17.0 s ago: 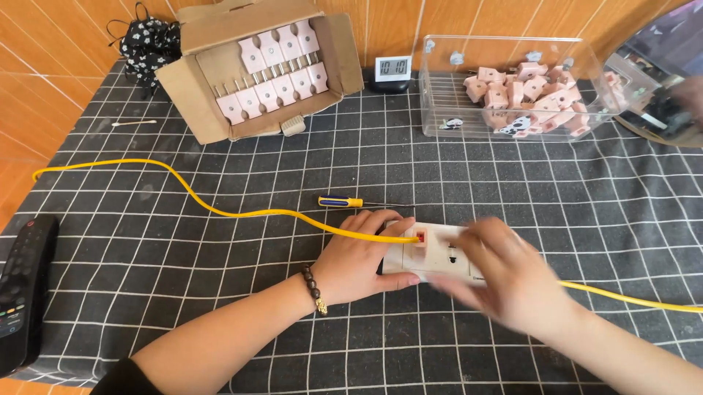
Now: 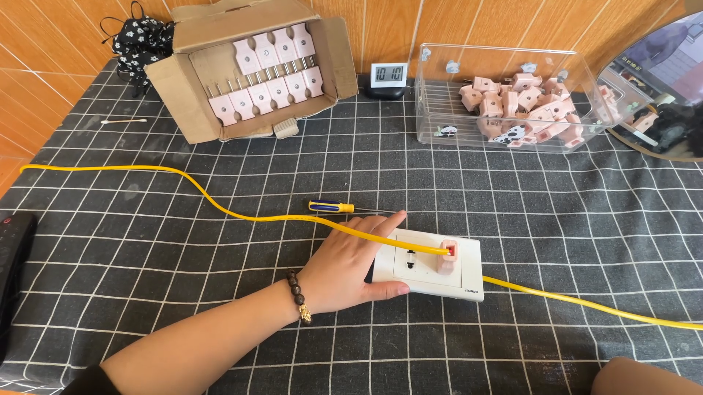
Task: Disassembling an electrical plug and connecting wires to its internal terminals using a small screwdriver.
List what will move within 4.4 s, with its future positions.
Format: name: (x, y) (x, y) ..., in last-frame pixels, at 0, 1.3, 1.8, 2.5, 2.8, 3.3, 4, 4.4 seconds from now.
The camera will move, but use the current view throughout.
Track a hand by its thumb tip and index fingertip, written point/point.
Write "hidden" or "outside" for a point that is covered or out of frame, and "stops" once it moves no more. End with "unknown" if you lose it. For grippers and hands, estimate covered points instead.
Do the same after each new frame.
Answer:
white power socket block: (428, 264) (428, 266) (427, 262) (429, 263) (430, 265) (427, 278) (419, 290) (427, 273)
pink plug with yellow cable: (447, 257) (447, 257) (447, 257) (447, 257) (447, 257) (444, 284) (439, 299) (401, 224)
left hand: (408, 290)/(409, 214) (404, 292)/(407, 228) (405, 287)/(403, 226) (408, 289)/(405, 228) (408, 292)/(406, 227) (412, 322)/(435, 285) (414, 309)/(434, 301) (361, 246)/(377, 245)

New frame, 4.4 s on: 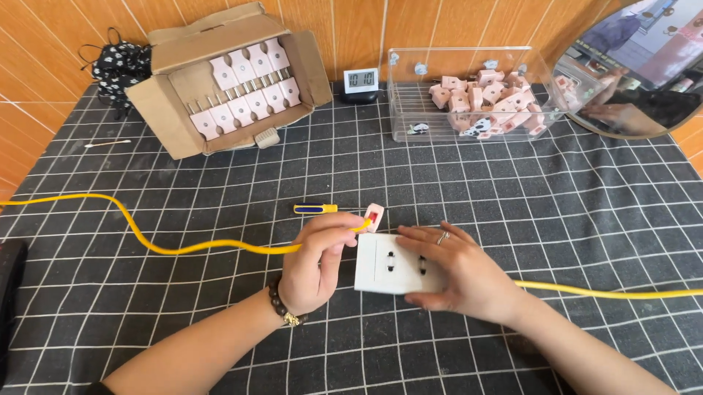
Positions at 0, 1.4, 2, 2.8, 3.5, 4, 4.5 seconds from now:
pink plug with yellow cable: (372, 218) (394, 239) stops
left hand: (338, 242)/(353, 240) (388, 273)/(411, 243) (383, 288)/(406, 242) stops
right hand: (408, 302)/(399, 240) (394, 262)/(393, 235) (410, 295)/(411, 224) (413, 292)/(412, 217) (411, 291)/(407, 229) stops

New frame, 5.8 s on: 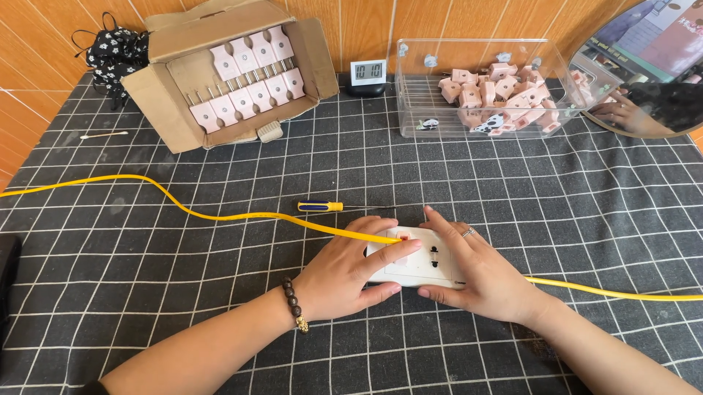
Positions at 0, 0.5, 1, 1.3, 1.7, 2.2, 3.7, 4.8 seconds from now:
white power socket block: (420, 258) (418, 257) (418, 258) (418, 258) (418, 259) (418, 260) (477, 204) (584, 199)
pink plug with yellow cable: (403, 246) (403, 245) (403, 246) (403, 246) (402, 246) (402, 247) (389, 235) (440, 238)
left hand: (394, 288)/(419, 243) (394, 287)/(420, 243) (394, 288)/(420, 243) (393, 287)/(419, 244) (393, 286)/(419, 243) (393, 287)/(418, 244) (374, 254)/(371, 204) (410, 334)/(434, 277)
right hand: (424, 295)/(424, 216) (424, 294)/(422, 221) (422, 295)/(419, 225) (424, 296)/(424, 216) (421, 295)/(417, 229) (423, 296)/(419, 225) (468, 230)/(504, 200) (458, 230)/(437, 225)

